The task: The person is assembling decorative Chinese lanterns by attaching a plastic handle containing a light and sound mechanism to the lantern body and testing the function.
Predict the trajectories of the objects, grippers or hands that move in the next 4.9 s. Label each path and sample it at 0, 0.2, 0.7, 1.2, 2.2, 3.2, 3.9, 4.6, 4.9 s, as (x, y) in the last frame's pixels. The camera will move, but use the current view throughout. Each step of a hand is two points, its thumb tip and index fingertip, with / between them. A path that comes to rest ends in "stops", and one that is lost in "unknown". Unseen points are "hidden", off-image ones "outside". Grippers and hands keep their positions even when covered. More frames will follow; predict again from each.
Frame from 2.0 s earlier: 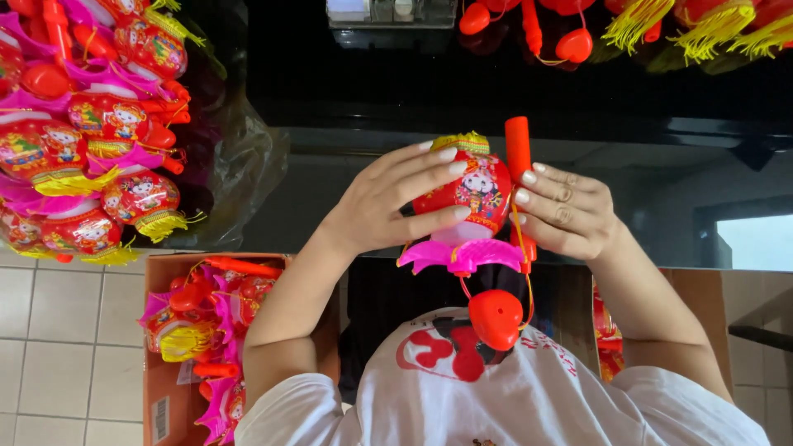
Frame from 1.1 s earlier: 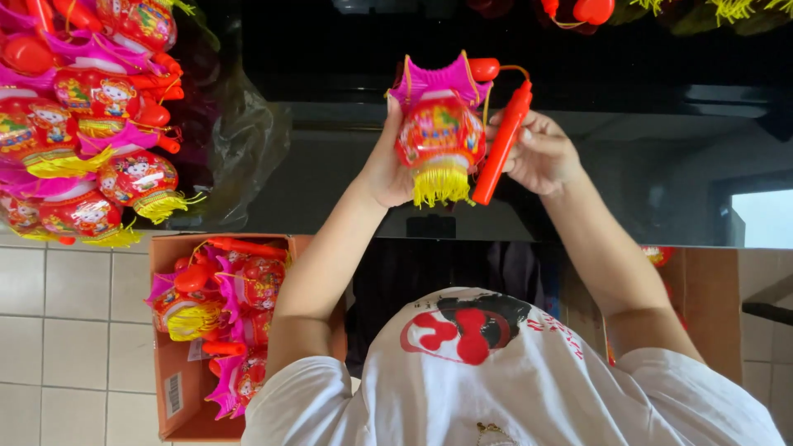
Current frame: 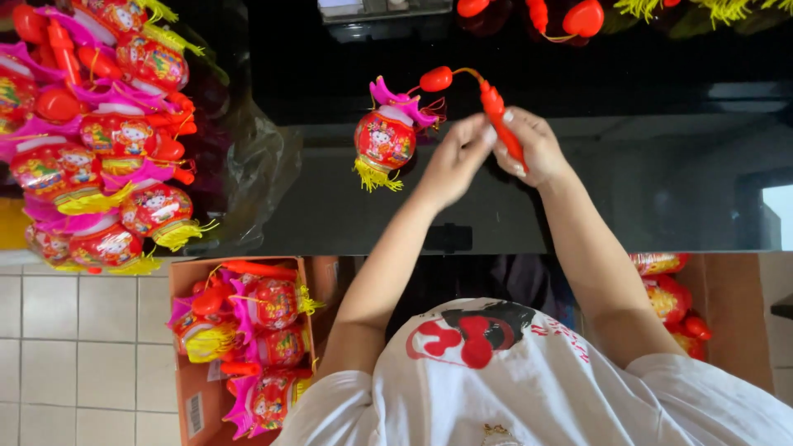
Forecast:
red plastic handle tube: (506, 134) (512, 136) (481, 106) (491, 104) (485, 100) (487, 109) (479, 114) (439, 136) (446, 129)
left hand: (493, 133)/(492, 124) (497, 112)/(489, 100) (459, 93)/(463, 75) (451, 92)/(452, 77) (442, 83)/(448, 78) (440, 83)/(449, 80) (434, 85)/(442, 85) (413, 78)/(443, 74) (421, 76)/(459, 71)
right hand: (508, 114)/(492, 121) (512, 115)/(497, 120) (501, 114)/(486, 111) (506, 110)/(499, 115) (500, 111)/(504, 96) (498, 120)/(497, 111) (493, 130)/(496, 112) (458, 155)/(445, 156) (445, 135)/(451, 120)

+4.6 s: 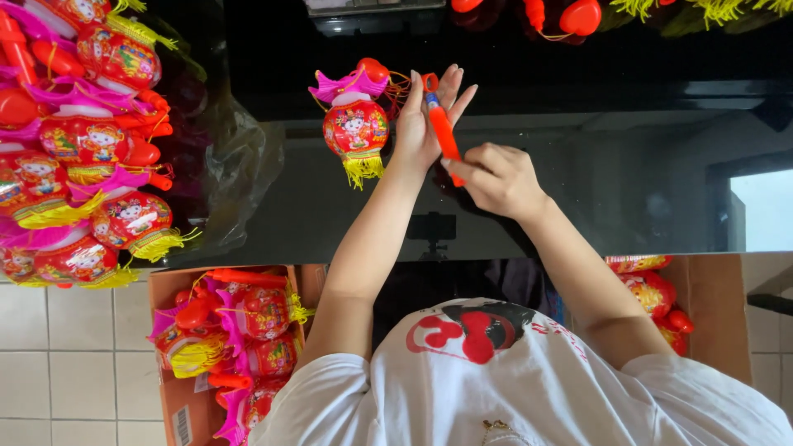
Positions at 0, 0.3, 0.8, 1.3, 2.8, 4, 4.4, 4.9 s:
red plastic handle tube: (445, 140) (455, 135) (509, 71) (464, 117) (519, 43) (464, 109) (457, 111) (473, 114)
blue and white AA battery: (432, 100) (433, 110) (435, 109) (451, 124) (438, 82) stops
blue and white AA battery: hidden hidden (446, 112) (458, 128) (517, 85) (443, 70) stops
left hand: (414, 74)/(445, 70) (422, 72)/(461, 68) (423, 72)/(463, 60) (431, 89)/(452, 91) (403, 63)/(409, 60) (419, 85)/(425, 74) (424, 87)/(430, 74) (433, 97)/(438, 72)
right hand: (464, 159)/(451, 161) (454, 141)/(460, 125) (523, 19)/(513, 29) (449, 135)/(456, 111) (528, 64)/(534, 50) (483, 123)/(480, 118) (478, 123)/(469, 129) (500, 126)/(499, 130)

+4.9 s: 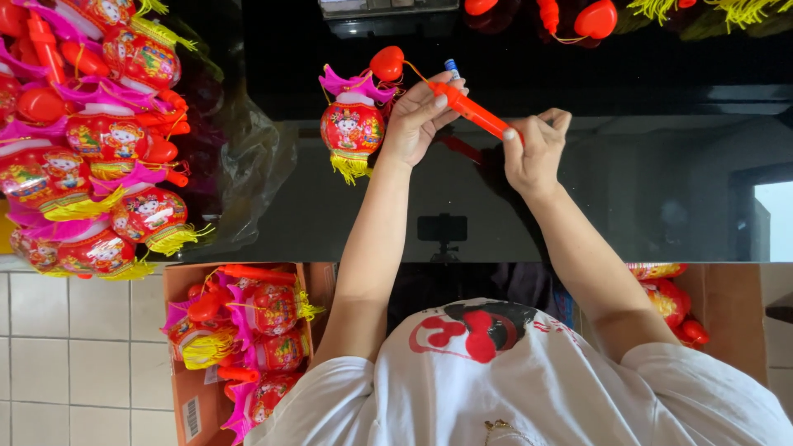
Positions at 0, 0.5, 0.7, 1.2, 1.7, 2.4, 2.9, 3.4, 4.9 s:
red lantern with pink roof and yellow tassel: (352, 126) (352, 126) (352, 126) (352, 126) (352, 126) (369, 140) (441, 164) (473, 155) (486, 164)
red plastic handle tube: (483, 118) (489, 117) (489, 117) (489, 113) (484, 114) (485, 98) (536, 93) (555, 115) (555, 125)
left hand: (443, 100)/(449, 75) (443, 99)/(447, 77) (446, 101)/(449, 79) (448, 97)/(451, 75) (449, 95)/(452, 73) (407, 165)/(346, 113) (451, 196)/(416, 137) (485, 202)/(432, 149) (482, 213)/(455, 130)
right hand: (510, 130)/(508, 134) (499, 133)/(512, 122) (512, 121)/(516, 134) (497, 124)/(512, 124) (484, 126)/(500, 112) (516, 108)/(502, 101) (568, 112)/(519, 108) (551, 140)/(504, 118) (557, 141)/(516, 141)

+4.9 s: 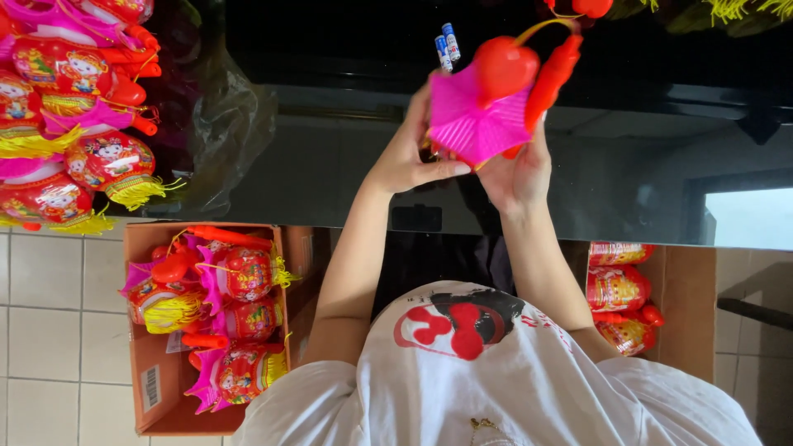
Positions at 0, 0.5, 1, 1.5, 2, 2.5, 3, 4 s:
red lantern with pink roof and yellow tassel: (477, 121) (443, 118) (433, 120) (435, 179) (432, 150) (411, 184) (433, 170) (27, 273)
red plastic handle tube: (548, 87) (542, 96) (563, 119) (490, 249) (511, 194) (534, 135) (504, 205) hidden
left hand: (469, 175)/(448, 85) (435, 121)/(435, 99) (440, 180)/(422, 94) (438, 204)/(436, 171) (454, 188)/(408, 139) (425, 198)/(385, 177) (437, 212)/(435, 148) (89, 240)/outside
right hand: (548, 103)/(507, 102) (555, 113)/(518, 122) (581, 138)/(534, 143) (487, 196)/(494, 184) (441, 248)/(446, 212) (492, 212)/(496, 219) (547, 154)/(520, 140) (93, 208)/(111, 214)

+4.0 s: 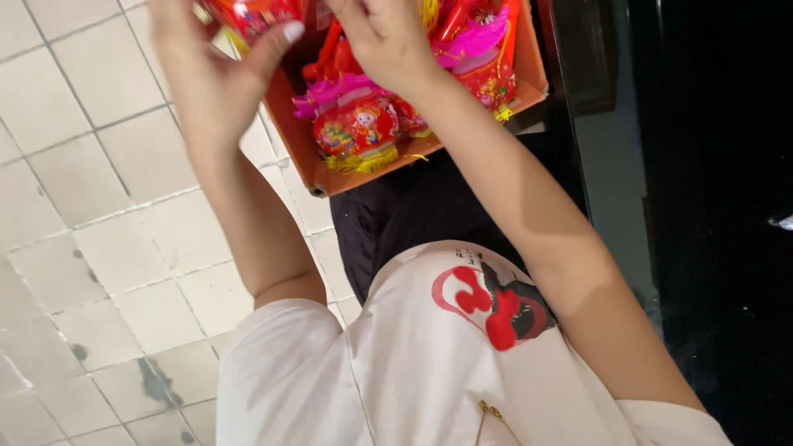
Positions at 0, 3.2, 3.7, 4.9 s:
red lantern with pink roof and yellow tassel: (254, 12) (226, 217) stops
red lantern with pink roof, gold cords and handle: hidden hidden outside (709, 189)
right hand: outside/(325, 11) (757, 82)/outside outside (741, 170)/(727, 152)

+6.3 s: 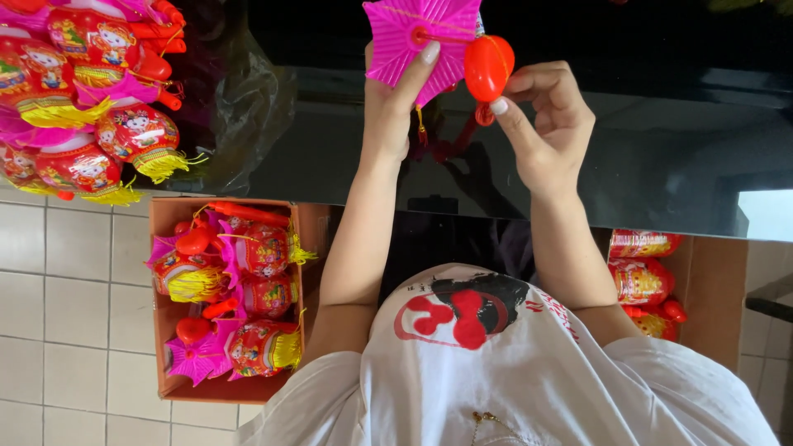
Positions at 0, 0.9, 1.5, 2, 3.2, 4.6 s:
red lantern with pink roof, gold cords and handle: (421, 43) (418, 47) (420, 61) (441, 107) outside (477, 82)
left hand: (432, 56)/(405, 26) (428, 58)/(396, 27) (436, 79)/(395, 35) (447, 126)/(437, 95) (337, 56)/(335, 44) (386, 53)/(391, 17)
right hand: (495, 98)/(511, 86) (470, 95)/(492, 120) (516, 83)/(517, 86) unknown

